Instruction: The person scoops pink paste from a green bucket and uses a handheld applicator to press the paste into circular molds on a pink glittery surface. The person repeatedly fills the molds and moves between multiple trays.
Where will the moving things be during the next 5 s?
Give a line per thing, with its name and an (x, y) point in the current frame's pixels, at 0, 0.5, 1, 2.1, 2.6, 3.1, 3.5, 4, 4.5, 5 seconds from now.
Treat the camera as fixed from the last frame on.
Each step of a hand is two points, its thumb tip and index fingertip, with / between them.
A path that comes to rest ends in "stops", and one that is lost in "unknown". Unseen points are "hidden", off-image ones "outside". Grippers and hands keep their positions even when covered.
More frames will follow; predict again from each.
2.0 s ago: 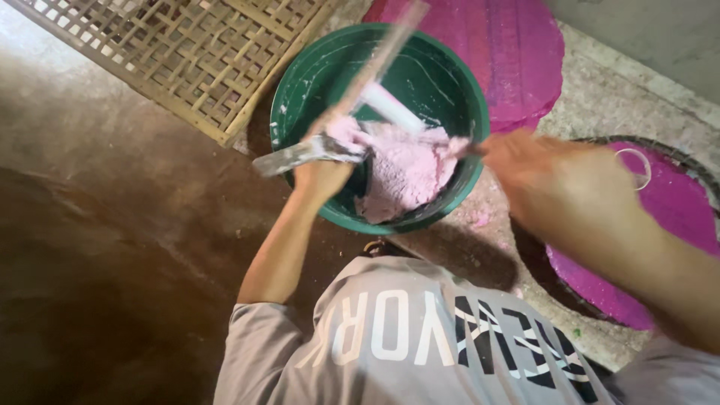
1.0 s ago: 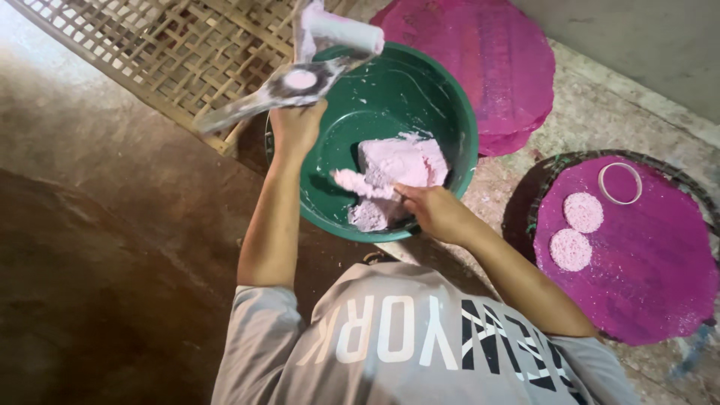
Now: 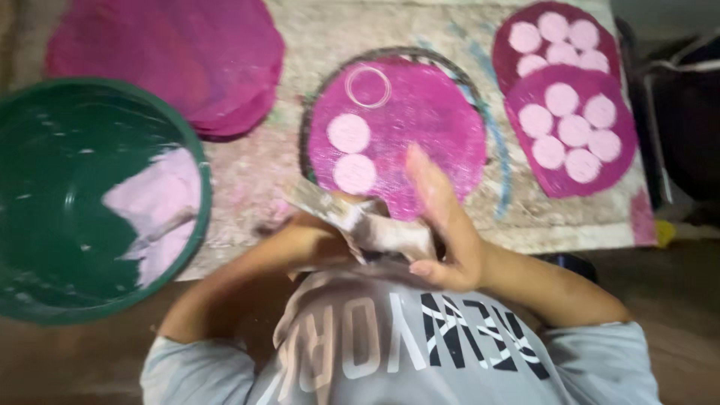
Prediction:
wooden press handle with brass barrel: (366, 225) (451, 159) (460, 140) (374, 173) (338, 153) (349, 140) (338, 155) (349, 143) (394, 132) (453, 142)
wooden-handled white plunger: (414, 234) (495, 180) (514, 160) (407, 146) (360, 133) (369, 123) (361, 137) (373, 126) (435, 135) (496, 149)
thin ring mold: (368, 87) (368, 87) (353, 134) (355, 167) stops
left hand: (365, 229)/(373, 215) (322, 104)/(321, 103) (348, 169)/(340, 144) (308, 111)/(328, 84) (262, 102)/(277, 96) (280, 87)/(297, 88) (273, 95)/(289, 94) (285, 85)/(298, 84) (324, 168)/(323, 140) (341, 194)/(331, 155)
right hand: (420, 272)/(414, 196) (478, 244)/(452, 211) (477, 220)/(459, 189) (432, 165)/(420, 199) (390, 142)/(407, 182) (394, 135)/(410, 157) (388, 148)/(406, 185) (396, 140)/(409, 167) (448, 175)/(421, 159) (500, 196)/(462, 175)

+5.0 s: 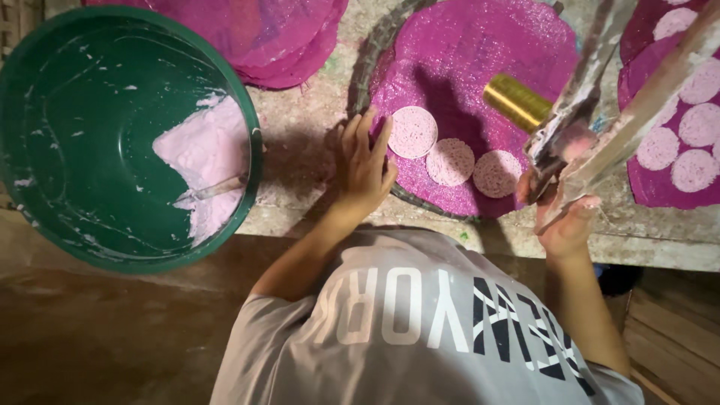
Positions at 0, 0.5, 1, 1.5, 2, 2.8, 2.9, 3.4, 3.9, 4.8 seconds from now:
wooden press handle with brass barrel: (549, 124) (561, 130) (562, 118) (447, 100) (409, 87) (420, 75) (427, 64) (437, 54) (495, 43) (560, 110)
wooden-handled white plunger: (608, 144) (613, 153) (613, 146) (483, 75) (436, 66) (447, 55) (456, 39) (465, 31) (532, 30) (597, 109)
thin ring mold: (412, 132) (412, 133) (427, 84) (419, 84) (419, 84) (419, 84) (419, 84) (419, 84) (428, 87) (418, 88)
left hand: (393, 163)/(389, 119) (419, 164)/(398, 89) (421, 81)/(413, 28) outside outside/(349, 16) outside outside outside (420, 87)/(445, 54) (418, 125)/(439, 88)
right hand: (598, 210)/(548, 164) (607, 214)/(556, 166) (612, 198)/(556, 159) (512, 90)/(500, 137) (469, 76)/(486, 118) (477, 59)/(489, 97) (482, 52)/(492, 82) (499, 46)/(505, 78) (552, 68)/(526, 101) (590, 159)/(547, 155)

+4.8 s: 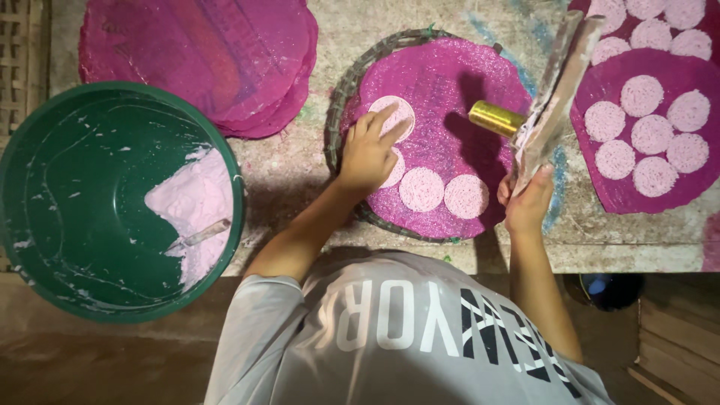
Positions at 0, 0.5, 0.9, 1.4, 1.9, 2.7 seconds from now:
wooden press handle with brass barrel: (520, 127) (528, 128) (538, 129) (388, 297) (121, 300) (43, 288)
wooden-handled white plunger: (551, 124) (562, 121) (580, 115) (409, 332) (246, 272) outside
paste-covered spatula: (202, 235) (202, 235) (202, 235) (202, 235) (202, 235) (139, 182)
thin ring mold: (390, 119) (392, 117) (408, 66) stops
left hand: (394, 152)/(408, 117) (404, 144)/(381, 88) (460, 138)/(468, 46) (392, 318)/(406, 294) (155, 310)/(171, 283) (43, 262)/outside
right hand: (553, 168)/(515, 168) (560, 171)/(520, 173) (556, 188)/(530, 184) (443, 335)/(425, 268) (263, 241)/(244, 231) (158, 194)/(153, 189)

